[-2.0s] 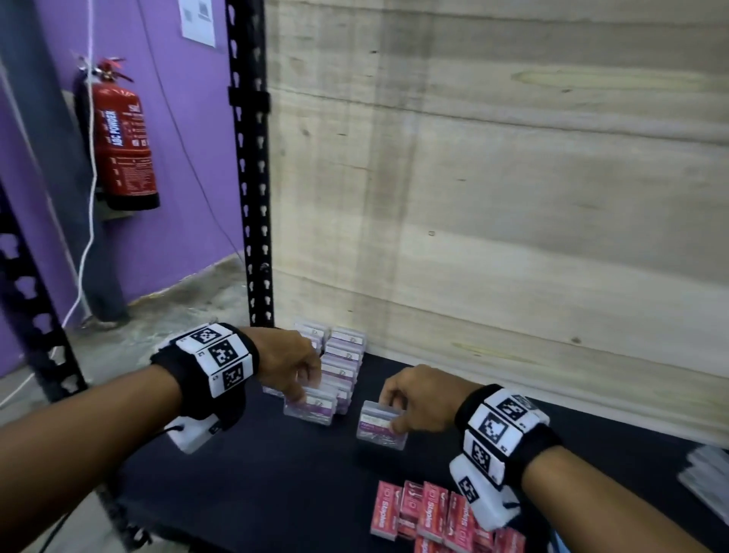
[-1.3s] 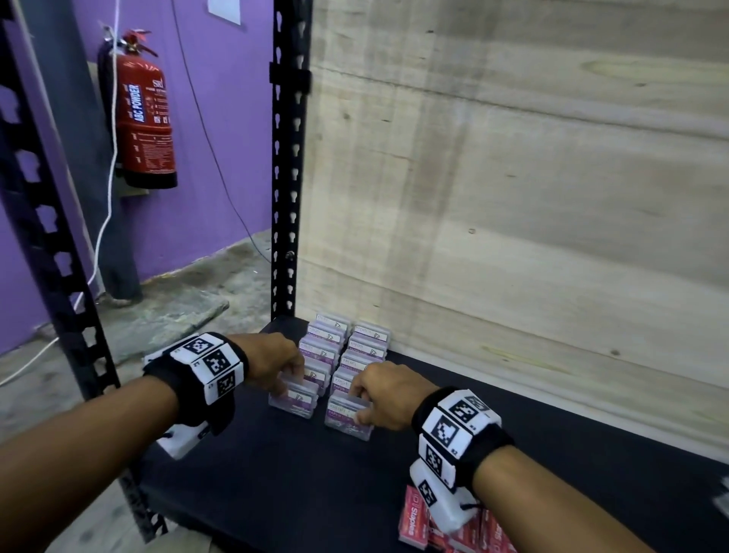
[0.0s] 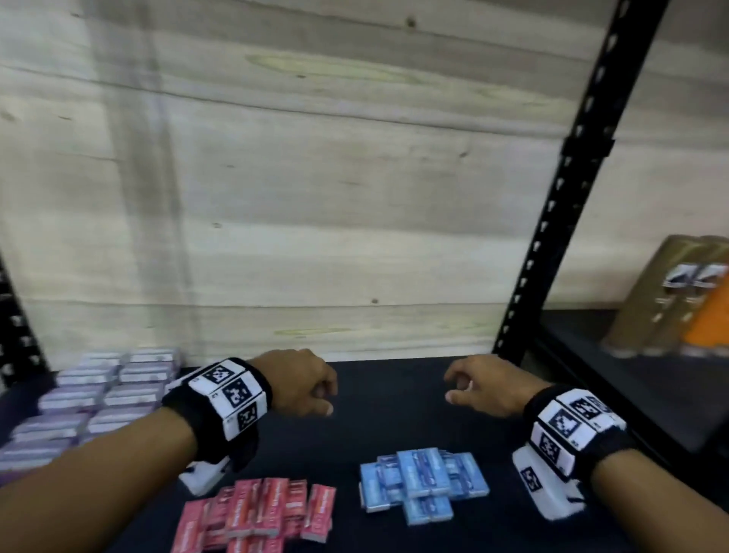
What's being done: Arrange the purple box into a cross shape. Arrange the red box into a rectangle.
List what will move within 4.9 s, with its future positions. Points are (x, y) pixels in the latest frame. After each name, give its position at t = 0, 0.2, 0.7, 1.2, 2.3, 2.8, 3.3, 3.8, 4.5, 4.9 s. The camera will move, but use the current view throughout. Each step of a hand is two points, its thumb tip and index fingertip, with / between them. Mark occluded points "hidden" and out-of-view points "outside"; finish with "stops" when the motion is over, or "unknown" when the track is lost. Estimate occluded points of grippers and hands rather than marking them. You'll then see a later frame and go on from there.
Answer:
clear purple-label box: (475, 389) (475, 389) (481, 394) (474, 403) (427, 399) (288, 396) (36, 494) outside (4, 501) (4, 501)
clear purple-label box: (481, 369) (481, 369) (486, 369) (483, 374) (482, 383) (345, 397) (137, 486) (90, 504) (76, 488) (76, 488)
left hand: (336, 410)/(336, 394) (402, 411)/(401, 395) (467, 399)/(480, 371) (464, 404)/(476, 386) (423, 396)/(424, 389) (277, 397)/(282, 380) (2, 502)/(36, 470) outside outside (129, 480)/(138, 459)
right hand: (444, 396)/(445, 383) (502, 389)/(502, 378) (497, 369)/(501, 365) (491, 385)/(495, 381) (491, 389)/(493, 385) (351, 403)/(352, 392) (142, 498)/(164, 477) (98, 509)/(125, 481) (90, 489)/(122, 456) (227, 468)/(242, 447)

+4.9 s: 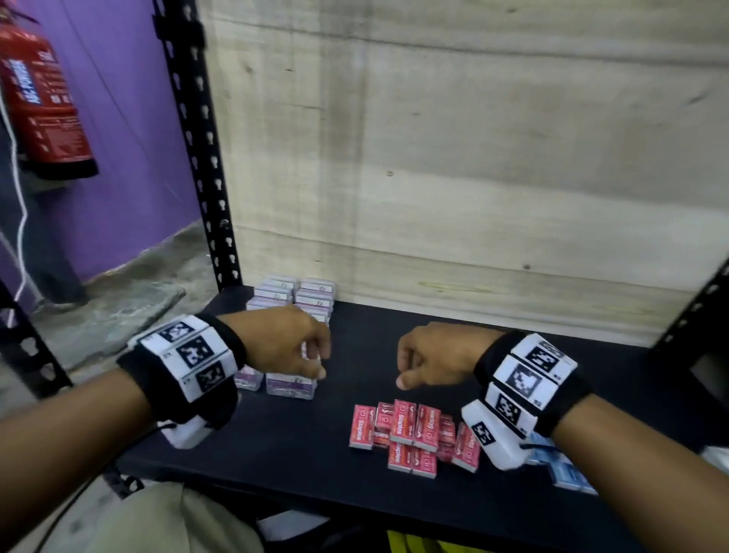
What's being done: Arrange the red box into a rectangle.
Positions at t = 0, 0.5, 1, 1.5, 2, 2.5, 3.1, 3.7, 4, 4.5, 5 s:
red staples box: (402, 421) (403, 422) (401, 365) (417, 336) (415, 336) (403, 317) (405, 313) stops
red staples box: (427, 426) (427, 426) (444, 380) (444, 337) (445, 342) (440, 319) (430, 315) stops
left hand: (328, 374)/(329, 360) (403, 450)/(413, 398) (406, 386)/(406, 350) (427, 354)/(401, 328) (405, 331)/(417, 320) (387, 308)/(391, 299) (390, 305)/(394, 295) (393, 311)/(393, 293) (398, 321)/(391, 311) (401, 423)/(404, 402) (394, 432)/(405, 409)
right hand: (396, 385)/(403, 373) (427, 462)/(426, 413) (439, 405)/(446, 382) (434, 355)/(460, 341) (464, 340)/(442, 328) (447, 320)/(448, 309) (447, 316)/(441, 305) (438, 320)/(442, 302) (440, 333)/(453, 320) (429, 439)/(427, 418) (435, 447)/(429, 420)

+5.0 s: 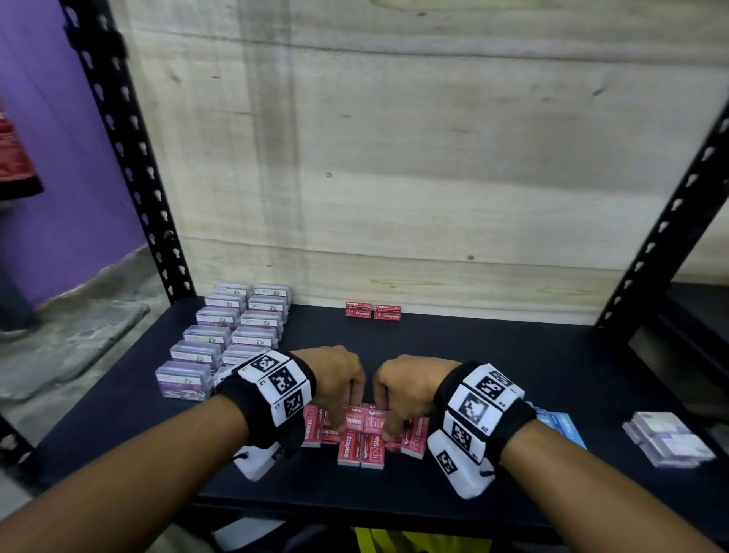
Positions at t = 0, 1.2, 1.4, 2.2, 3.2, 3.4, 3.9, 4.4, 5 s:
red staples box: (351, 418) (358, 320) stops
red staples box: (380, 422) (388, 323) stops
red staples box: (312, 426) (312, 426) (312, 426) (312, 426) (304, 426) (299, 432) (353, 348) (354, 342) (356, 334)
red staples box: (415, 437) (415, 437) (415, 437) (415, 437) (416, 435) (420, 441) (402, 367) (392, 346) (385, 341)
left hand: (343, 428)/(355, 405) (351, 323)/(360, 313) (353, 323)/(363, 313) (350, 358)/(359, 352) (292, 429)/(313, 414) (291, 428)/(304, 416) (347, 348)/(346, 338) (348, 342)/(346, 328) (348, 332)/(346, 320)
right hand: (383, 439)/(380, 413) (393, 323)/(387, 314) (391, 323)/(385, 314) (405, 370)/(395, 360) (422, 445)/(400, 432) (421, 440)/(402, 435) (411, 363)/(398, 358) (398, 352)/(405, 330) (398, 338)/(397, 322)

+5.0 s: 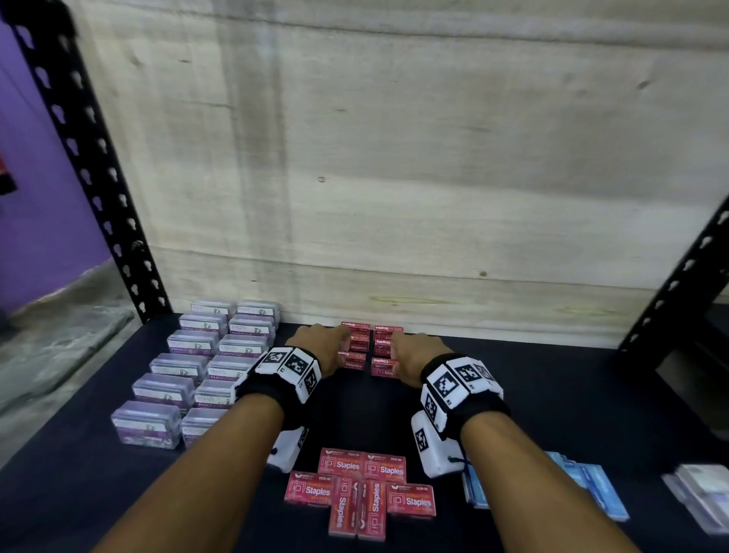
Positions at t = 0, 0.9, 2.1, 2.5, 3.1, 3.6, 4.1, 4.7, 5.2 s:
red staples box: (342, 463) (342, 463) (347, 464) (345, 419) (356, 372) stops
red staples box: (385, 469) (385, 469) (380, 468) (391, 427) (386, 377) stops
red staples box: (309, 489) (309, 489) (309, 489) (309, 489) (309, 489) (309, 489) (308, 492) (312, 470) (347, 408)
red staples box: (411, 499) (411, 499) (411, 499) (411, 499) (411, 499) (411, 499) (412, 506) (409, 499) (393, 416)
left hand: (343, 358)/(341, 344) (347, 355)/(348, 333) (333, 467)/(344, 453) (337, 418)/(343, 406) (347, 376)/(349, 361) (351, 375)/(350, 352) (324, 492)/(341, 465) (305, 471)/(327, 457) (343, 412)/(354, 396)
right hand: (400, 367)/(399, 347) (402, 359)/(402, 340) (392, 481)/(389, 453) (400, 425)/(392, 414) (400, 374)/(392, 360) (398, 379)/(393, 361) (404, 499)/(398, 464) (426, 509)/(411, 481) (412, 413)/(407, 411)

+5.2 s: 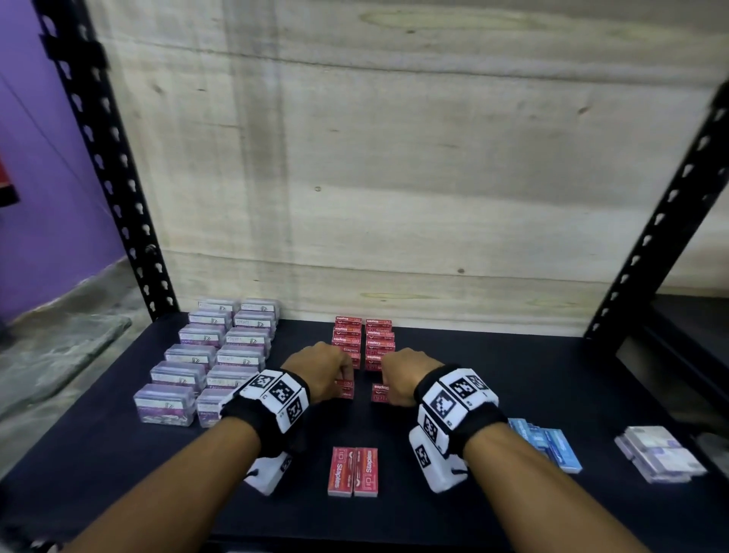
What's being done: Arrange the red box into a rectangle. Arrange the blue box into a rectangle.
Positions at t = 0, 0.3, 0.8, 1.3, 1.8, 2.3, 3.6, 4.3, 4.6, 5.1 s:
red staples box: (342, 389) (339, 390) (345, 377) stops
red staples box: (383, 393) (383, 397) (379, 379) stops
red staples box: (341, 471) (341, 471) (341, 471) (341, 471) (341, 471) (342, 472) (337, 414) (345, 392) (344, 390) (343, 385)
red staples box: (366, 472) (366, 472) (366, 472) (366, 472) (366, 472) (365, 472) (381, 418) (378, 394) stops
left hand: (338, 392)/(348, 378) (331, 389)/(329, 377) (338, 377)/(337, 360) (338, 379)/(337, 360) (338, 381)/(329, 353) (338, 492)/(344, 446) (325, 409)/(326, 390) (328, 389)/(330, 368) (326, 386)/(329, 371) (339, 384)/(328, 361)
right hand: (399, 390)/(395, 390) (393, 410)/(396, 388) (389, 379)/(390, 366) (387, 377)/(384, 363) (383, 385)/(389, 352) (370, 492)/(373, 448) (395, 420)/(392, 399) (400, 387)/(391, 380) (402, 387)/(391, 379) (384, 400)/(392, 381)

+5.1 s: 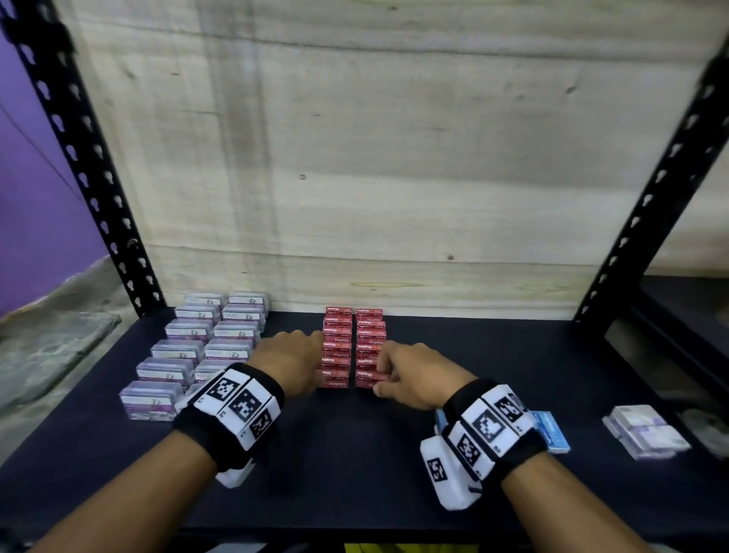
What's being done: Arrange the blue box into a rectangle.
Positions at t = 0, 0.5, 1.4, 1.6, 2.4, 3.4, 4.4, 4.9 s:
blue staples box: hidden (491, 419) (462, 354) (453, 344) (443, 346) (433, 318) (443, 316) (443, 316)
blue staples box: hidden (512, 418) (496, 354) (488, 342) (483, 338) (466, 317) (477, 317) (477, 317)
blue staples box: hidden hidden (475, 422) (475, 422) (475, 422) (475, 422) (483, 420) (474, 374)
blue staples box: hidden hidden (512, 422) (512, 422) (512, 422) (512, 422) (507, 421) (499, 383)
left hand: (328, 375)/(317, 351) (493, 436)/(475, 392) (466, 372)/(450, 345) (460, 364)/(441, 339) (424, 342)/(427, 333) (416, 317)/(416, 302) (494, 439)/(480, 407) (480, 383)/(467, 360)
right hand: (373, 388)/(382, 369) (505, 426)/(494, 388) (497, 370)/(493, 341) (487, 361)/(488, 337) (487, 346)/(480, 333) (468, 321)/(468, 310) (518, 436)/(496, 403) (508, 396)/(495, 374)

